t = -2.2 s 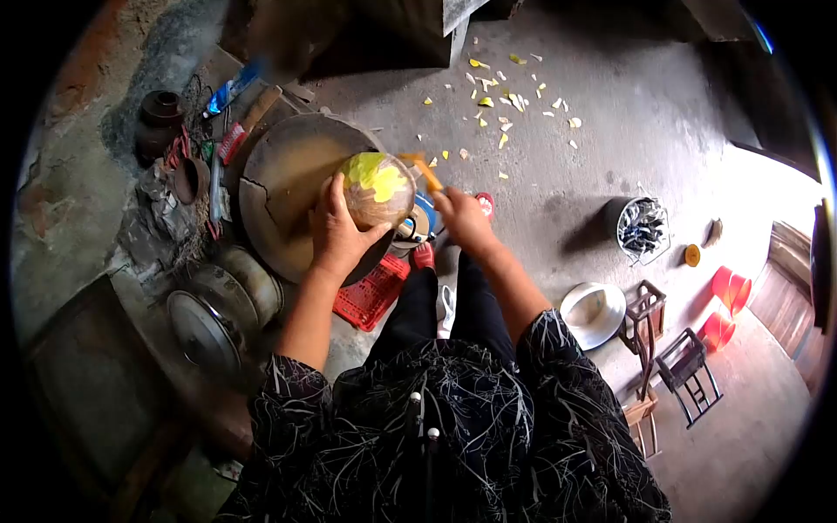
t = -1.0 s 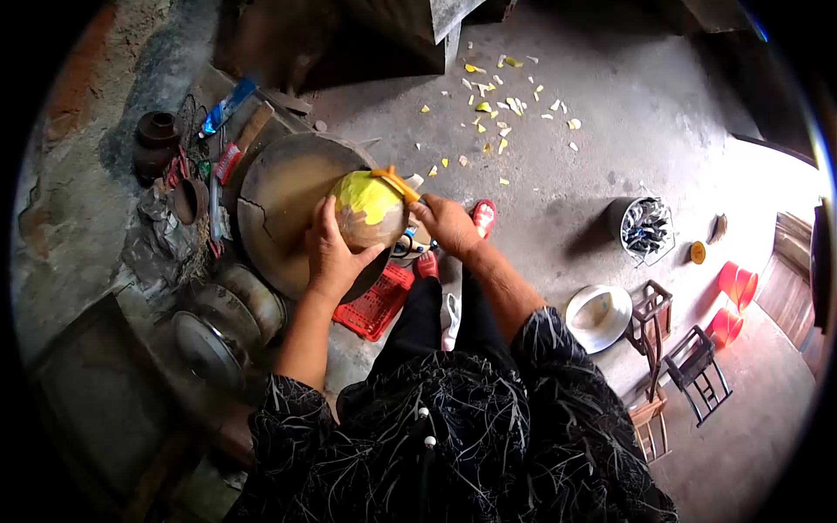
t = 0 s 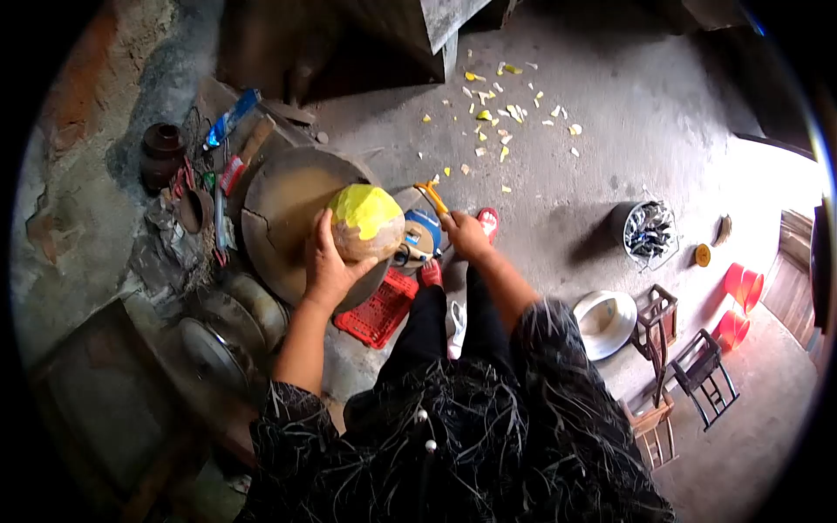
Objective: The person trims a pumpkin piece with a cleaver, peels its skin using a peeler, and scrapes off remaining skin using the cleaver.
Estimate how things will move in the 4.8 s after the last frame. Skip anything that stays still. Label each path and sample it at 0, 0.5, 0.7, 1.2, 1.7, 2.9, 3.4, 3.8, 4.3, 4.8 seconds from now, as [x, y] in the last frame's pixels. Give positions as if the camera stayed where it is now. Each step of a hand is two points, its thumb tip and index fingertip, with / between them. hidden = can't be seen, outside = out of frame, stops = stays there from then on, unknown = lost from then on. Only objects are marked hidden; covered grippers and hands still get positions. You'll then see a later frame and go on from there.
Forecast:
orange peeler with black handle: [434, 201] [402, 188] [406, 181] [394, 195] [365, 253] [471, 232] [486, 236] [444, 231] [412, 215] [411, 202]
right hand: [438, 214]/[444, 222] [415, 201]/[419, 218] [415, 195]/[426, 200] [398, 221]/[406, 221] [381, 277]/[393, 270] [468, 251]/[463, 254] [477, 252]/[470, 258] [438, 252]/[436, 258] [416, 242]/[425, 244] [419, 214]/[425, 219]

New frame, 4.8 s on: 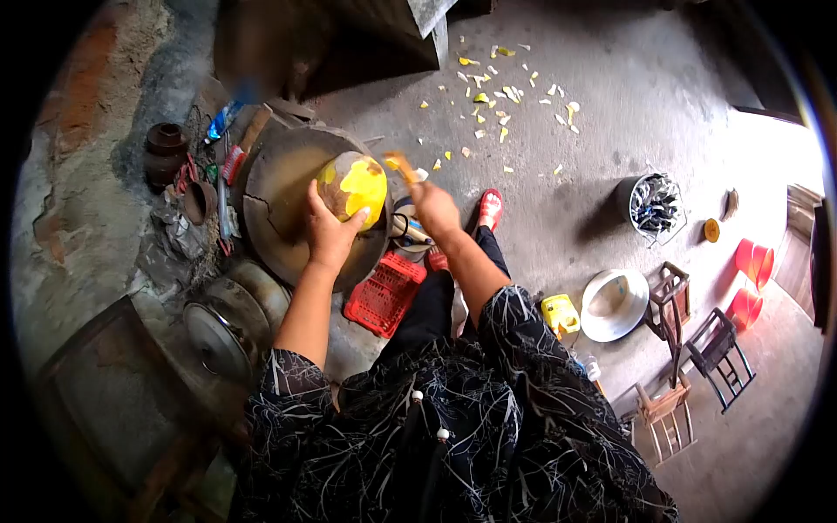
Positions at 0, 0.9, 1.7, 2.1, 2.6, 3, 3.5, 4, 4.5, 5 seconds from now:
yellow pumpkin piece: [353, 188] [362, 191] [363, 188] [360, 188] [362, 189] [358, 188] [368, 192] [373, 187] stops
orange peeler with black handle: [405, 173] [397, 177] [412, 188] [391, 184] [434, 170] [381, 172] [379, 169] [382, 196] [431, 184] [402, 182]
left hand: [364, 212]/[313, 181] [372, 215]/[326, 173] [369, 215]/[324, 174] [370, 214]/[325, 174] [372, 214]/[325, 172] [372, 213]/[323, 173] [376, 224]/[340, 171] [389, 217]/[346, 172] stops
right hand: [414, 182]/[421, 190] [405, 193]/[413, 205] [414, 206]/[419, 215] [399, 203]/[409, 205] [442, 191]/[444, 199] [417, 179]/[431, 180] [392, 189]/[410, 192] [395, 214]/[409, 216] [443, 203]/[450, 209] [414, 203]/[425, 208]

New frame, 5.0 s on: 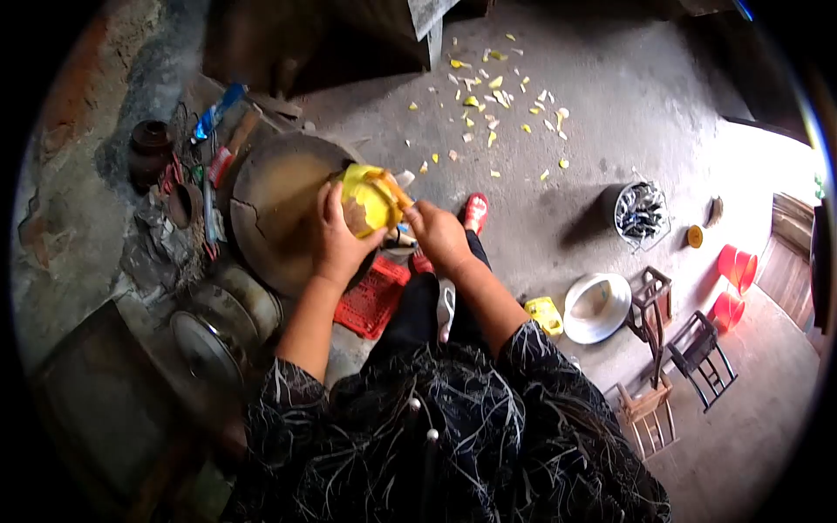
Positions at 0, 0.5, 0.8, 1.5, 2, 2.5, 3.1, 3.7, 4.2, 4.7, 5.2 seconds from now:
yellow pumpkin piece: [370, 200] [367, 200] [370, 199] [368, 200] [369, 199] [366, 199] [365, 199] [352, 207] [349, 206] [343, 213] [326, 223]
orange peeler with black handle: [396, 192] [394, 200] [437, 199] [429, 202] [437, 193] [444, 186] [396, 193] [396, 161] [382, 156] [368, 157] [368, 188]
left hand: [381, 231]/[340, 184] [380, 228]/[339, 181] [378, 224]/[337, 178] [379, 230]/[338, 184] [378, 227]/[337, 182] [374, 222]/[332, 181] [374, 224]/[331, 182] [355, 245]/[301, 195] [355, 247]/[311, 202] [343, 241]/[302, 202] [337, 235]/[286, 194]
right hand: [409, 214]/[419, 218] [408, 217]/[411, 221] [437, 208]/[438, 222] [425, 204]/[430, 216] [435, 203]/[441, 214] [442, 191]/[447, 198] [408, 208]/[408, 222] [392, 196]/[402, 191] [377, 191]/[392, 193] [371, 187]/[389, 194] [372, 219]/[388, 212]

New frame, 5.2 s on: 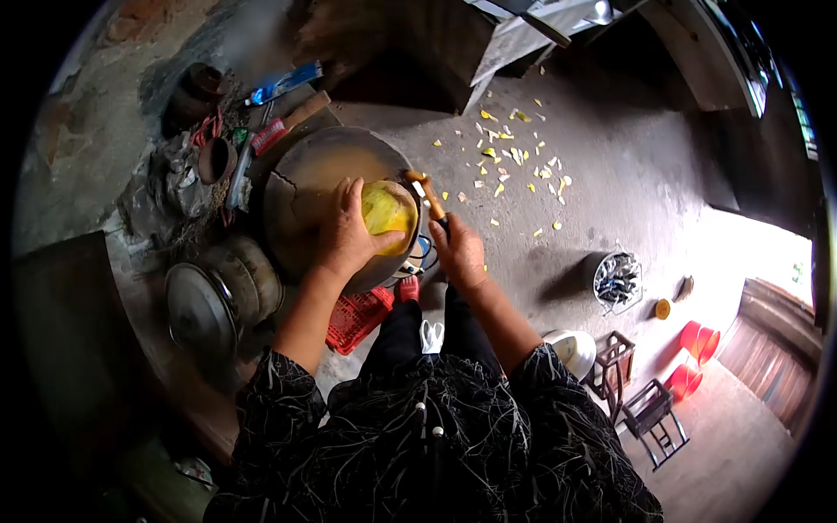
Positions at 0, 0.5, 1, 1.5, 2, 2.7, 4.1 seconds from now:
yellow pumpkin piece: [388, 216] [393, 222] [394, 224] [393, 226] [407, 224] [388, 219] [386, 196]
orange peeler with black handle: [430, 197] [476, 209] [448, 220] [489, 229] [429, 220] [450, 222] [444, 187]
left hand: [394, 230]/[361, 179] [397, 244]/[371, 192] [398, 247]/[370, 195] [397, 252]/[374, 200] [415, 250]/[403, 198] [404, 226]/[359, 183] [397, 179]/[363, 155]
right hand: [429, 224]/[440, 223] [476, 230]/[471, 238] [452, 240]/[451, 246] [483, 240]/[481, 245] [440, 240]/[449, 244] [453, 236]/[449, 251] [444, 205]/[428, 220]

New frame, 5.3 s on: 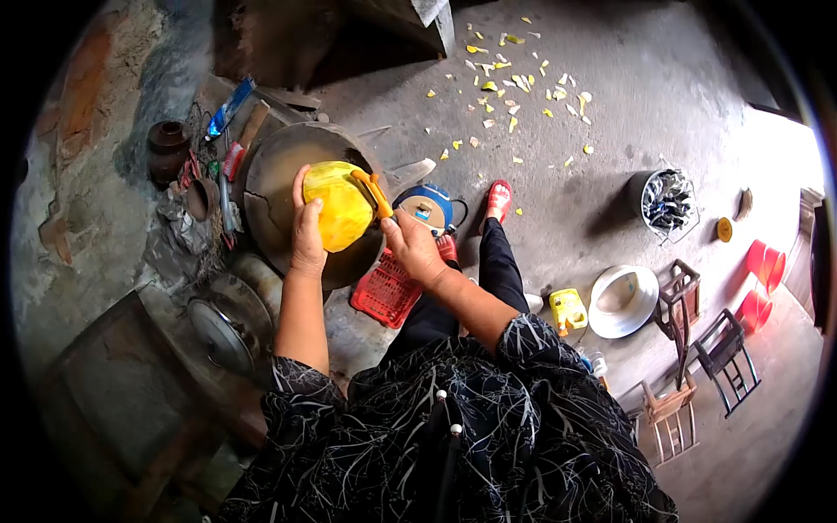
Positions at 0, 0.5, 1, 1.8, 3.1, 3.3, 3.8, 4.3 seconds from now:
yellow pumpkin piece: [337, 204] [332, 206] [348, 204] [349, 194] [335, 186] [333, 190] stops
orange peeler with black handle: [378, 196] [387, 184] [388, 181] [390, 165] [434, 160] [405, 153] [442, 162] [413, 159]
left hand: [316, 201]/[309, 167] [318, 198]/[305, 167] [342, 192]/[324, 163] [350, 200]/[331, 164] [347, 204]/[303, 157] [343, 207]/[296, 162] stops
right hand: [385, 221]/[390, 223] [389, 215]/[395, 216] [387, 208]/[386, 209] [381, 202]/[391, 194] [423, 178]/[434, 184] [410, 179]/[422, 184] [437, 181]/[445, 192] [412, 182]/[426, 183]

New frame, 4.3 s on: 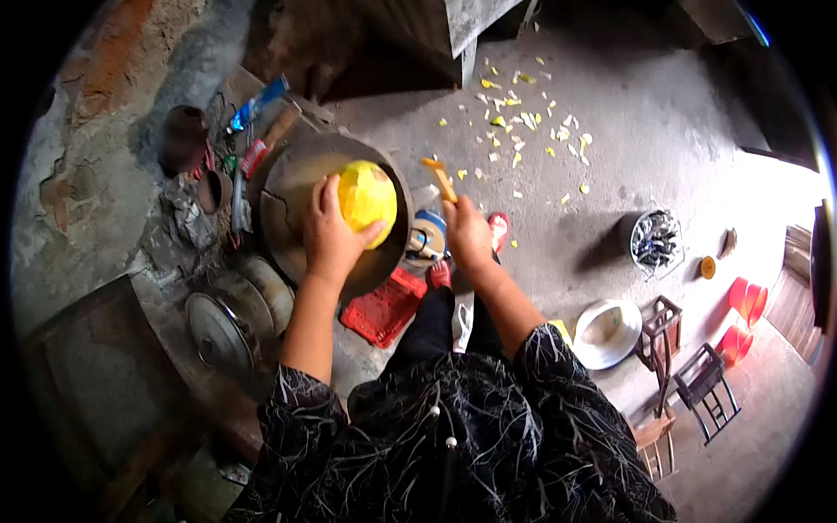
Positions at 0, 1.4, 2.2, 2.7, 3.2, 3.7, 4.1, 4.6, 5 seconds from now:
yellow pumpkin piece: [366, 201] [370, 200] [358, 206] [358, 204] [384, 191] [349, 209] [330, 230] [340, 221] [342, 222]
orange peeler with black handle: [443, 182] [458, 166] [385, 190] [377, 191] [428, 176] [566, 218] [611, 144] outside outside
left hand: [376, 217]/[335, 171] [382, 225]/[345, 179] [374, 224]/[333, 180] [372, 226]/[335, 181] [400, 210]/[386, 167] [367, 222]/[338, 186] [331, 245]/[298, 225] [350, 250]/[308, 249] [352, 236]/[317, 235]
right hand: [441, 203]/[452, 206] [452, 186]/[462, 195] [407, 206]/[418, 204] [390, 213]/[404, 207] [425, 189]/[433, 194] [562, 221]/[571, 226] [608, 174]/[608, 169] outside outside

